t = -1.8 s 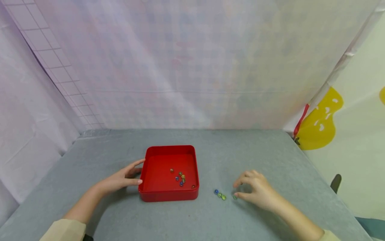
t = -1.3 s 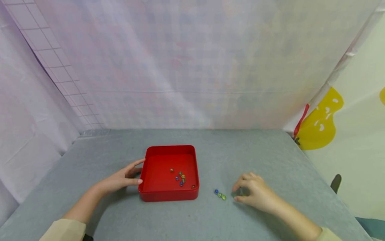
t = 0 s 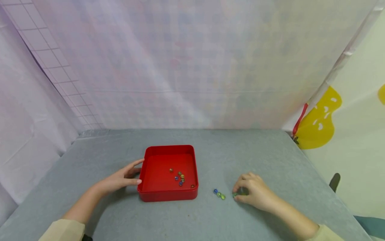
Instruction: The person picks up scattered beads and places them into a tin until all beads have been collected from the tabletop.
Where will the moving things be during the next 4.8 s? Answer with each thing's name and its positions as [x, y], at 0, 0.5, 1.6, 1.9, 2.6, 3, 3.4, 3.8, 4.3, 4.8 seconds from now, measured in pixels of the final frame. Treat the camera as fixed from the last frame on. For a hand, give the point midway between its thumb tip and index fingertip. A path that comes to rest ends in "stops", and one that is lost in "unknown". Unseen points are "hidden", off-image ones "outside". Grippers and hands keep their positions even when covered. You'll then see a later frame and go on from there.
clear green glass bead: [235, 195] [235, 191] [227, 181] [223, 178] [214, 175] [206, 174] [202, 171] [196, 169] [192, 169] [191, 171]
right hand: [238, 194] [238, 192] [231, 180] [228, 178] [218, 175] [211, 174] [205, 171] [201, 169] [197, 169] [195, 171]

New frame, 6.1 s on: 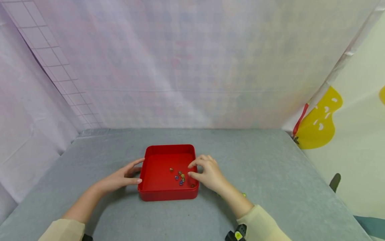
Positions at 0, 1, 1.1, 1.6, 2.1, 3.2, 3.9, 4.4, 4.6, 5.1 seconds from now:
right hand: [194, 170] [196, 170] [196, 170] [200, 168] [206, 168] [216, 170] [226, 172] [231, 175] [234, 176] [238, 180]

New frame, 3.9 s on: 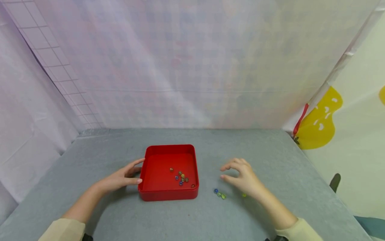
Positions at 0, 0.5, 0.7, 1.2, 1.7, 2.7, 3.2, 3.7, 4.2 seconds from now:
right hand: [226, 172] [231, 175] [234, 176] [238, 180] [242, 183] [246, 192] stops

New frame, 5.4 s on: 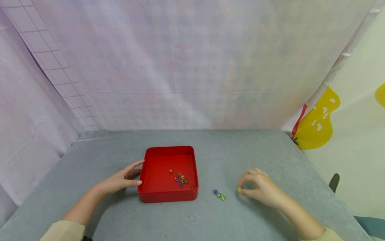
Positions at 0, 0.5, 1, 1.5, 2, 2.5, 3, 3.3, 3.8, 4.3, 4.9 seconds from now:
yellow-green glass bead: [239, 189] [236, 185] [232, 183] [227, 180] [220, 179] [213, 177] [205, 173] [200, 173] [194, 174] [192, 173] [190, 173]
right hand: [242, 189] [240, 184] [235, 182] [231, 178] [225, 178] [218, 176] [209, 172] [205, 172] [200, 174] [197, 173] [196, 171]

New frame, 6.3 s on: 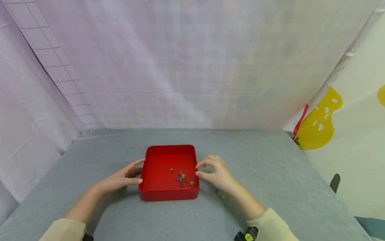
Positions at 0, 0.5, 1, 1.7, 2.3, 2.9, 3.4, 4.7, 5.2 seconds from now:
right hand: [202, 170] [206, 170] [210, 174] [217, 178] [222, 183] [226, 188] [228, 193] stops

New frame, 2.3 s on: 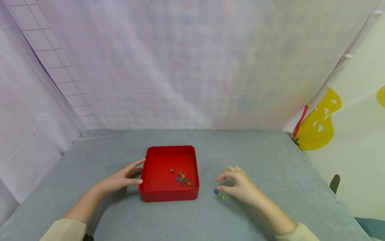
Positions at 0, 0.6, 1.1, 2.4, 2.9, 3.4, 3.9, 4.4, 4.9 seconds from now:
yellow-green glass bead: [224, 197] [224, 197] [224, 197] [223, 197] [223, 197] [223, 194] [220, 189] [214, 183] [208, 176]
right hand: [222, 183] [226, 189] [228, 193] [228, 197] [228, 196] [227, 192] [225, 187] [220, 182] [213, 176]

